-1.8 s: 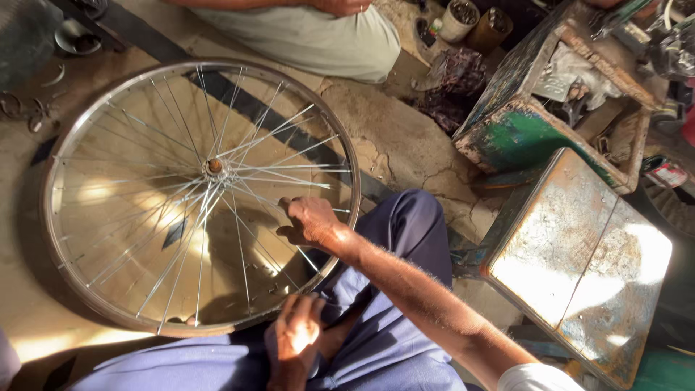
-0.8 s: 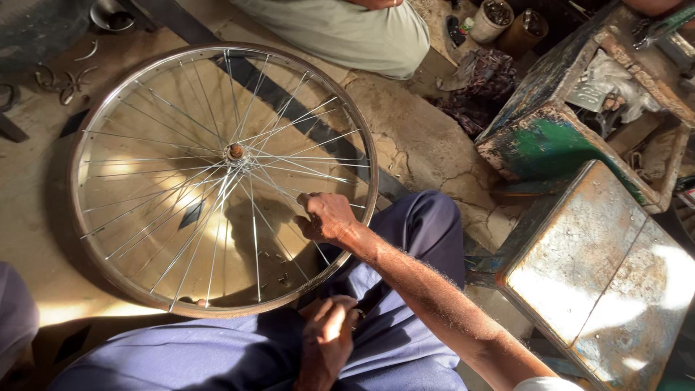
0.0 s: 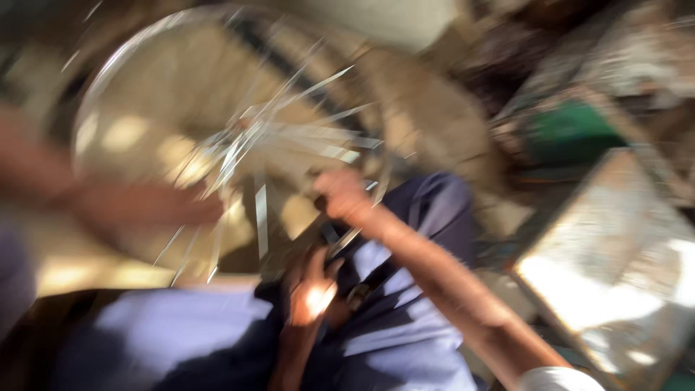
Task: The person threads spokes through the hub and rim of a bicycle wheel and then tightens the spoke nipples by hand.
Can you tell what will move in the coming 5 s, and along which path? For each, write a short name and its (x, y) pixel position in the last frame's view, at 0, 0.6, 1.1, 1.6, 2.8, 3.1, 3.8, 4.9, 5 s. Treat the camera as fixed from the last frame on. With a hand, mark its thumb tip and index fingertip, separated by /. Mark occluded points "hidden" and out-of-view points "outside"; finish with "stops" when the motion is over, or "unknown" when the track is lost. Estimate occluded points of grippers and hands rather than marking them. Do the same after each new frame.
spoked bicycle wheel: (235, 147) (248, 153) (245, 156) (246, 155) (240, 154) (248, 154) (248, 151) (252, 138) (253, 139)
left hand: (338, 262)/(326, 247) (335, 262)/(322, 250) (325, 245)/(319, 235) (331, 243)/(326, 238) (330, 238)/(324, 234) (281, 216)/(276, 213) (164, 150)/(187, 131) (197, 122)/(231, 106) (184, 127)/(223, 106)
right hand: (329, 208)/(322, 196) (336, 218)/(341, 195) (345, 187)/(337, 183) (387, 162)/(380, 158) (338, 205)/(343, 196) (336, 179)/(346, 189) (263, 86)/(275, 96) (258, 90)/(255, 99) (257, 92)/(254, 100)

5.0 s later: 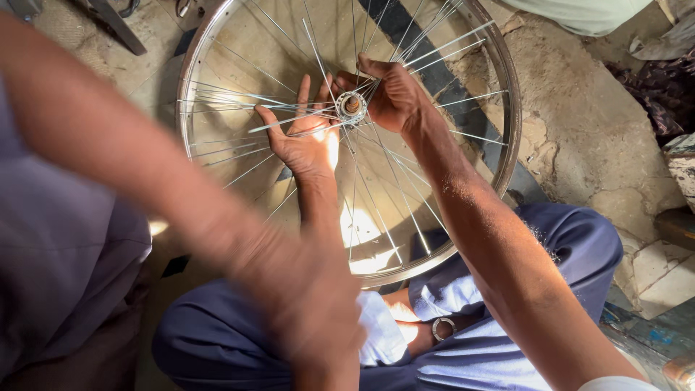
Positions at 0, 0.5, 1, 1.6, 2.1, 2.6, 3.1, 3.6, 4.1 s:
spoked bicycle wheel: (350, 119) (340, 122) (339, 127) (341, 125) (337, 129) (337, 128) (343, 127) (358, 150) (343, 135)
left hand: (275, 105)/(321, 74) (265, 115)/(304, 101) (320, 142)/(303, 147) (267, 103)/(267, 99) (205, 135)/(196, 139) (251, 145)/(239, 146) (357, 236)/(343, 224) (353, 211)/(344, 189) (323, 235)/(300, 208)
right hand: (365, 56)/(357, 64) (353, 69)/(353, 67) (348, 69)/(337, 71) (359, 62)/(348, 68) (358, 65)/(346, 71) (357, 63)/(345, 73) (358, 69)/(352, 71) (357, 137)/(352, 148) (446, 174)/(439, 171)

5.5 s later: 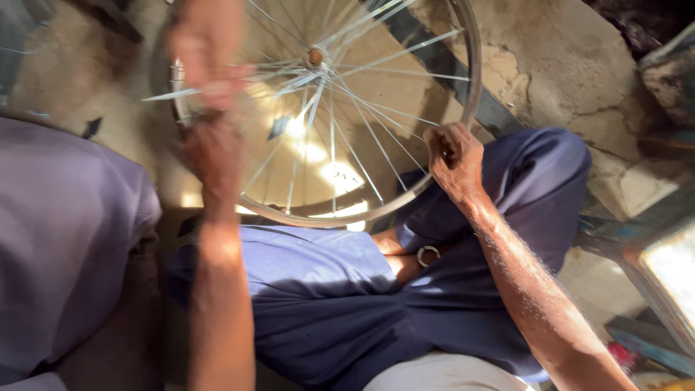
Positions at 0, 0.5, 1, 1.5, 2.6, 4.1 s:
spoked bicycle wheel: (324, 78) (292, 75) (295, 86) (297, 69) (280, 70) (278, 84)
left hand: (220, 121)/(222, 114) (339, 181)/(332, 162) (376, 163)/(364, 145) (370, 147)/(352, 137) (362, 165)/(359, 153) (365, 219)/(372, 210)
right hand: (430, 133)/(432, 132) (445, 142)/(443, 127) (440, 147)/(434, 146) (436, 156)/(431, 146) (418, 138)/(425, 122) (358, 248)/(338, 215)

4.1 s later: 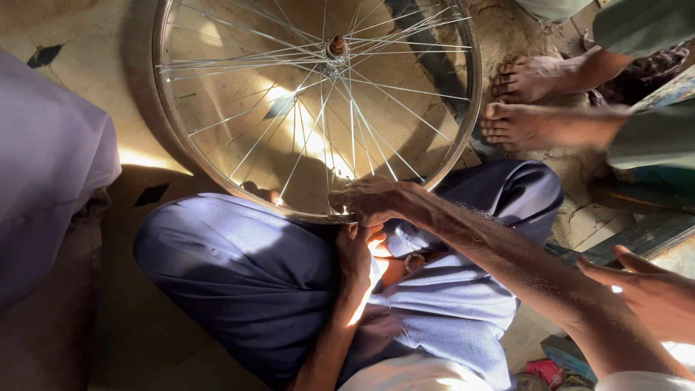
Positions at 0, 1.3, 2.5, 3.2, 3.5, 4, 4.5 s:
spoked bicycle wheel: (318, 72) (324, 91) (323, 71) (315, 66) (312, 71) (319, 65) (313, 66)
right hand: (358, 242)/(342, 208) (369, 226)/(359, 213) (355, 213)/(358, 201) (356, 209)/(354, 199) (350, 196)/(347, 191) (372, 194)/(362, 188) (361, 216)/(358, 199)

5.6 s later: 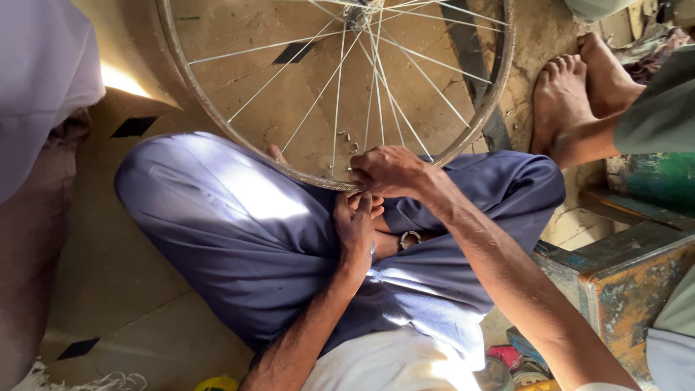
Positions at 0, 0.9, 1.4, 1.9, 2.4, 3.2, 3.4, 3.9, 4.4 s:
spoked bicycle wheel: (339, 24) (339, 23) (338, 18) (334, 19) (338, 18) (351, 15) (358, 14) (373, 14) (375, 17)
left hand: (367, 191)/(366, 188) (364, 191)/(365, 187) (364, 192)/(363, 188) (365, 192)/(361, 187) (363, 190)/(359, 185) (369, 193)/(365, 187) (406, 204)/(406, 193) (403, 156)/(404, 160) (405, 160)/(406, 161)
right hand: (353, 176)/(363, 175) (349, 178)/(362, 177) (421, 155)/(404, 154) (415, 169)/(401, 168) (409, 174)/(393, 166) (426, 157)/(417, 143) (448, 171)/(450, 160) (415, 176)/(422, 171) (410, 174)/(414, 173)

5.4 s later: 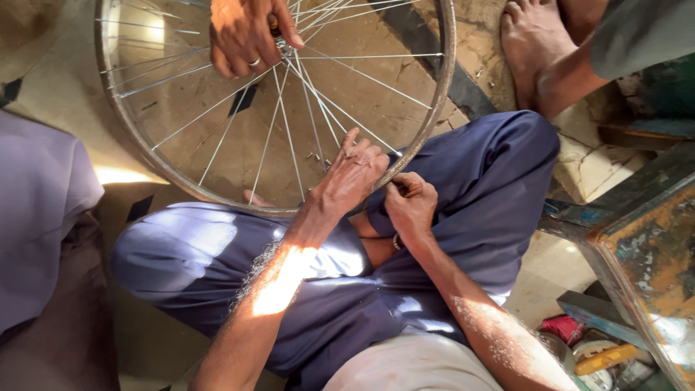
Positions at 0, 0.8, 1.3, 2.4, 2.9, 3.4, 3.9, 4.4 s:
right hand: (384, 180)/(387, 180) (386, 181)/(409, 166) (386, 184)/(418, 150) stops

